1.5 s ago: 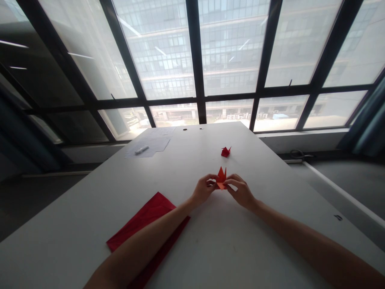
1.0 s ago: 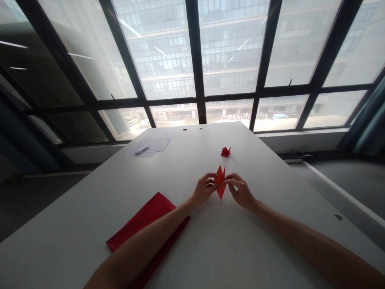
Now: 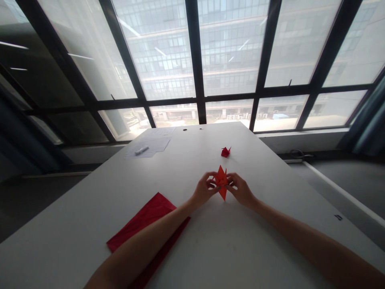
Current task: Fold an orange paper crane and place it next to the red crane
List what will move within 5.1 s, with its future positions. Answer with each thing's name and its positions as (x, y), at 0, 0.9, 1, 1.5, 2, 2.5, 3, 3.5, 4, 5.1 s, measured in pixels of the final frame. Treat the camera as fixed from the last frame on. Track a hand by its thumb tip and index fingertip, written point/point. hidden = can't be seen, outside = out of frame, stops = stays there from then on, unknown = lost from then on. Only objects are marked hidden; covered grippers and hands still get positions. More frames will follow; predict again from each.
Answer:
left hand: (222, 187)/(218, 175) (223, 186)/(221, 182) (224, 186)/(223, 183) (223, 184)/(223, 185) (221, 184)/(223, 185) (222, 184)/(224, 185) (224, 187)/(221, 191) (224, 187)/(222, 190) (223, 186)/(221, 193) (215, 177)/(216, 174)
right hand: (225, 185)/(225, 179) (225, 183)/(224, 183) (225, 184)/(224, 183) (223, 185)/(224, 187) (223, 185)/(223, 187) (223, 186)/(224, 188) (223, 188)/(223, 189) (223, 187)/(222, 189) (224, 185)/(222, 186) (229, 178)/(228, 178)

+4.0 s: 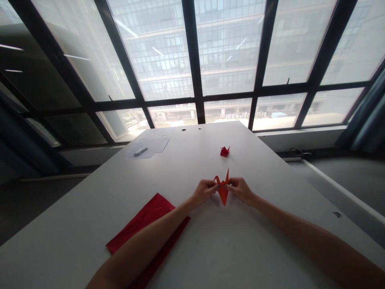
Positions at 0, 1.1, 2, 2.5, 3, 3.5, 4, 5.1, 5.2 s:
left hand: (222, 185)/(220, 192) (215, 177)/(216, 174) (221, 188)/(218, 171) (204, 182)/(203, 168) (205, 180)/(204, 169) (207, 178)/(207, 170) (216, 184)/(215, 172) stops
right hand: (224, 185)/(222, 186) (228, 178)/(228, 178) (226, 183)/(226, 183) (226, 183)/(226, 180) (229, 179)/(227, 179) (227, 178)/(227, 180) (225, 179)/(224, 180) (227, 186)/(225, 187) (227, 186)/(225, 187)

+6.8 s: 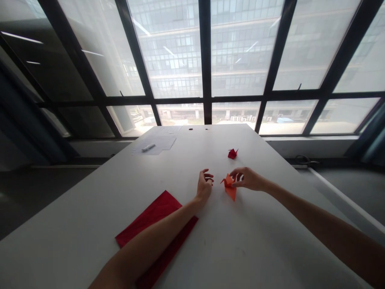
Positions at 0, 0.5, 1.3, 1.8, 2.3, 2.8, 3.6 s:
orange paper crane: (230, 185) (225, 169) (236, 167) (231, 166) (217, 154) stops
right hand: (232, 186)/(230, 178) (232, 164)/(228, 165) (245, 159)/(235, 157) (229, 158)/(228, 160) (214, 149)/(216, 148) (228, 137)/(230, 138) (246, 156)/(243, 156)

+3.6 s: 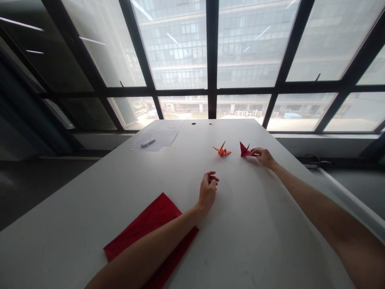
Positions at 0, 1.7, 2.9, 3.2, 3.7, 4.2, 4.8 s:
red square paper sheet: (153, 238) (191, 225) (234, 198) (234, 193) (234, 191) (235, 189) (237, 194)
left hand: (214, 182)/(215, 174) (255, 159)/(257, 159) (232, 206)/(229, 183) (227, 200)/(223, 178) (218, 181)/(217, 168) (215, 179)/(210, 168) (217, 186)/(219, 173)
right hand: (254, 156)/(251, 156) (225, 221)/(214, 210) (236, 198)/(232, 181) (242, 189)/(240, 175) (250, 181)/(248, 172) (246, 187)/(241, 180) (247, 184)/(247, 171)

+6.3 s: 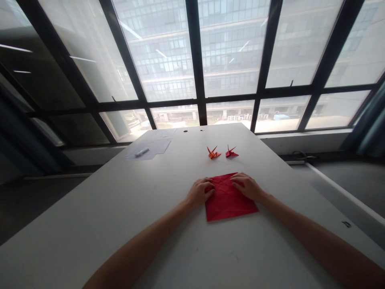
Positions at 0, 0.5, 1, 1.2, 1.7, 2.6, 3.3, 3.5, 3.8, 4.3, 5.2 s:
red square paper sheet: (227, 195) (227, 202) (224, 185) (225, 185) (223, 178) (223, 192) (223, 193) (223, 193) (222, 193) (224, 193) (223, 196)
left hand: (214, 189)/(216, 188) (215, 192)/(216, 177) (204, 178)/(208, 178) (205, 178)/(209, 178) (209, 191)/(217, 184) (220, 198)/(221, 181) (218, 194)/(219, 186) (217, 192)/(220, 189) (216, 189)/(220, 188) (212, 188)/(216, 188) (216, 196)/(218, 191)
right hand: (234, 184)/(229, 180) (236, 183)/(230, 176) (240, 180)/(238, 183) (241, 181)/(239, 186) (238, 184)/(230, 183) (228, 194)/(223, 180) (229, 193)/(224, 184) (230, 190)/(224, 186) (229, 189)/(224, 188) (230, 186)/(226, 190) (230, 188)/(227, 190)

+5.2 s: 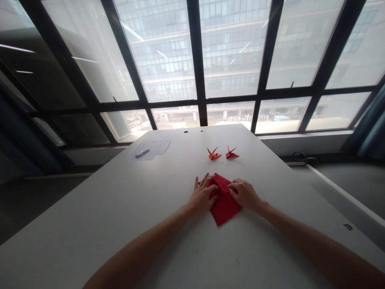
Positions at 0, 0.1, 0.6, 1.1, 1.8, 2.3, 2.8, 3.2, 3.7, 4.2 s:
red square paper sheet: (223, 197) (223, 197) (221, 196) (222, 196) (223, 197) (224, 195) (224, 193) (223, 185) (220, 190) (218, 195)
left hand: (216, 197)/(218, 192) (216, 196)/(219, 191) (219, 198)/(220, 184) (218, 198)/(218, 185) (217, 197)/(220, 187) (211, 185)/(214, 183) (208, 181)/(210, 179) (205, 178)/(205, 176) (207, 179)/(208, 177) (212, 182)/(211, 182)
right hand: (230, 189)/(227, 191) (230, 190)/(225, 188) (228, 194)/(222, 188) (230, 194)/(226, 187) (230, 191)/(230, 193) (230, 185)/(230, 188) (232, 183)/(230, 182) (240, 175)/(234, 175) (240, 175)/(235, 178) (229, 187)/(226, 184)

